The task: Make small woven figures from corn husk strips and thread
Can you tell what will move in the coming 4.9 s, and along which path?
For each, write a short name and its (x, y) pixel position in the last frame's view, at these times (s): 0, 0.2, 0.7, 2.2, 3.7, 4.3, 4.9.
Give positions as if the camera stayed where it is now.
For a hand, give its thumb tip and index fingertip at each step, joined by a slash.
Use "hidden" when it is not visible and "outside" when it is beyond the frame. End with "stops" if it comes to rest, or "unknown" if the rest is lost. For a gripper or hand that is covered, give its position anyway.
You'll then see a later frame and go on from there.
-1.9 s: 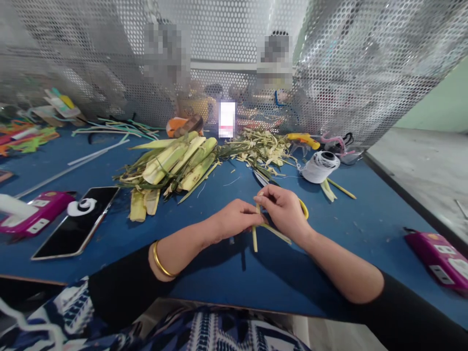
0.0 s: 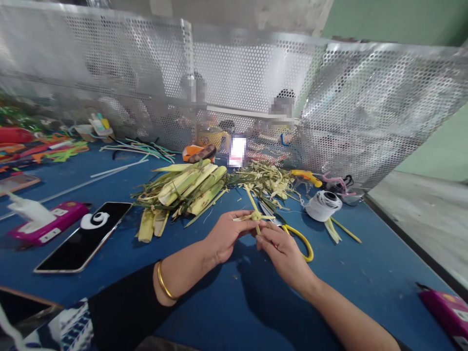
cross-shaped woven husk figure: (256, 216) (256, 218) (255, 218) (263, 246) (259, 240) (265, 248) (259, 220)
left hand: (268, 224)/(260, 219) (266, 225)/(258, 219) (263, 223)/(261, 220) (270, 249)/(264, 263) (269, 228)/(268, 240) (274, 246)/(274, 253) (268, 230)/(265, 216)
right hand: (257, 236)/(262, 255) (256, 239)/(261, 258) (265, 229)/(267, 241) (267, 231)/(270, 244) (272, 218)/(269, 225) (272, 220)/(274, 228) (256, 235)/(259, 249)

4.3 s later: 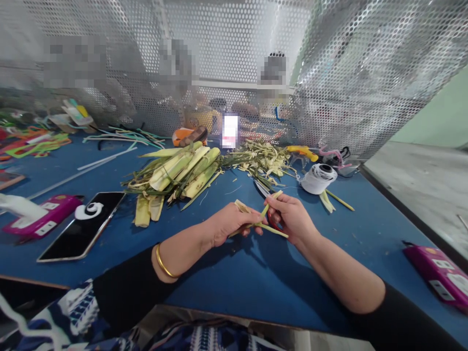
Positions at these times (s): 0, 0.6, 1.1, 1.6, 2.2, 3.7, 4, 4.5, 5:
cross-shaped woven husk figure: (259, 222) (253, 197) (250, 197) (246, 199) (252, 208) (253, 204) (248, 198) (232, 194) (230, 192)
tapered pale corn husk leaf: (326, 202) (326, 202) (326, 202) (326, 202) (326, 202) (326, 202) (326, 202) (324, 194) (350, 179)
left hand: (267, 220)/(268, 226) (261, 205)/(258, 193) (262, 202)/(254, 197) (255, 198)/(254, 203) (261, 201)/(259, 210) (256, 201)/(260, 204) (248, 195)/(256, 200) (237, 196)/(235, 195) (237, 185)/(234, 175)
right hand: (264, 196)/(267, 204) (251, 212)/(254, 224) (253, 212)/(255, 226) (256, 207)/(260, 218) (262, 194)/(266, 204) (256, 203)/(260, 215) (270, 197)/(269, 198) (325, 196)/(324, 200) (361, 191)/(360, 188)

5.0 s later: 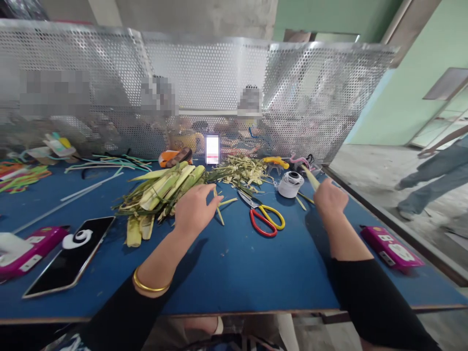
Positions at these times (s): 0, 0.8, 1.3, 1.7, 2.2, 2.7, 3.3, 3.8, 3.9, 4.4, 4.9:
tapered pale corn husk leaf: (312, 180) (226, 207) (221, 204) (223, 204) (224, 209) (229, 207) (245, 210) (258, 207) (260, 207) (240, 196) (228, 193)
left hand: (220, 196)/(218, 188) (234, 208)/(233, 216) (244, 211)/(240, 220) (240, 212)/(239, 217) (230, 201)/(233, 210) (227, 197)/(226, 206) (245, 207)/(244, 200) (255, 205)/(252, 214) (258, 206)/(255, 214) (237, 198)/(237, 209) (227, 194)/(229, 204)
right hand: (323, 189)/(323, 187) (238, 226)/(244, 222) (242, 218)/(246, 227) (236, 222)/(242, 228) (240, 219)/(245, 220) (250, 206)/(251, 209) (258, 201)/(258, 206) (267, 195)/(273, 204) (267, 194)/(275, 206) (269, 215)/(266, 207) (265, 220)/(260, 210)

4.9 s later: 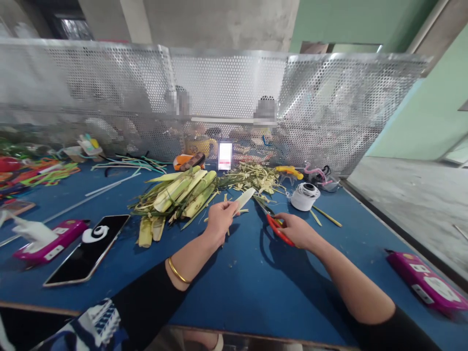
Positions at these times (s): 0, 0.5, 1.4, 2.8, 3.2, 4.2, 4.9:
tapered pale corn husk leaf: (241, 201) (233, 194) (246, 209) (256, 258) (257, 260) (235, 249) (235, 254)
left hand: (239, 202)/(240, 212) (231, 196)/(233, 202) (247, 207)/(247, 221) (262, 223)/(261, 234) (263, 223)/(259, 235) (251, 213)/(249, 219) (261, 226)/(254, 214)
right hand: (276, 232)/(271, 220) (269, 228)/(261, 215) (281, 224)/(282, 218) (266, 227)/(267, 234) (266, 228)/(267, 234) (295, 190)/(290, 183) (253, 218)/(254, 222)

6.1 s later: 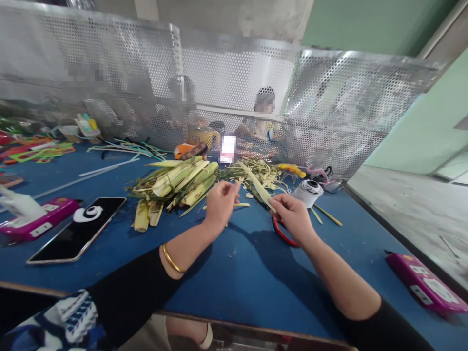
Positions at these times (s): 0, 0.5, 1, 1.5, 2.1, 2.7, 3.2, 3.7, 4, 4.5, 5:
tapered pale corn husk leaf: (258, 187) (245, 197) (244, 190) (243, 193) (248, 192) (251, 189) (255, 190) stops
left hand: (240, 185)/(238, 192) (256, 204)/(260, 203) (253, 209)/(258, 199) (252, 208)/(253, 199) (255, 206)/(254, 211) (257, 209)/(256, 209) (258, 207)/(256, 209) (262, 210)/(257, 211) (260, 210)/(256, 212) (259, 208)/(256, 211) (258, 208)/(260, 212)
right hand: (268, 200)/(271, 208) (258, 213)/(258, 211) (254, 221)/(245, 215) (254, 219)/(247, 218) (256, 216)/(249, 218) (258, 210)/(261, 216) (258, 210)/(264, 208) (260, 209)/(267, 203) (259, 211)/(263, 211) stops

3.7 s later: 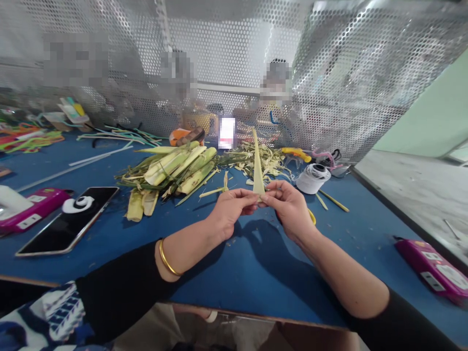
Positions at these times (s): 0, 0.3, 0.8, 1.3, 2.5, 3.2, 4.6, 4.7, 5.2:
tapered pale corn husk leaf: (258, 175) (255, 176) (252, 175) (255, 174) (257, 174) (250, 177) (266, 172) (267, 171) (252, 169)
right hand: (260, 196)/(268, 190) (259, 198)/(264, 198) (262, 197)/(260, 201) (261, 196)/(263, 201) (262, 196)/(265, 196) (264, 197)/(258, 202) (263, 193)/(273, 188) (263, 193)/(275, 189) (265, 197)/(259, 200)

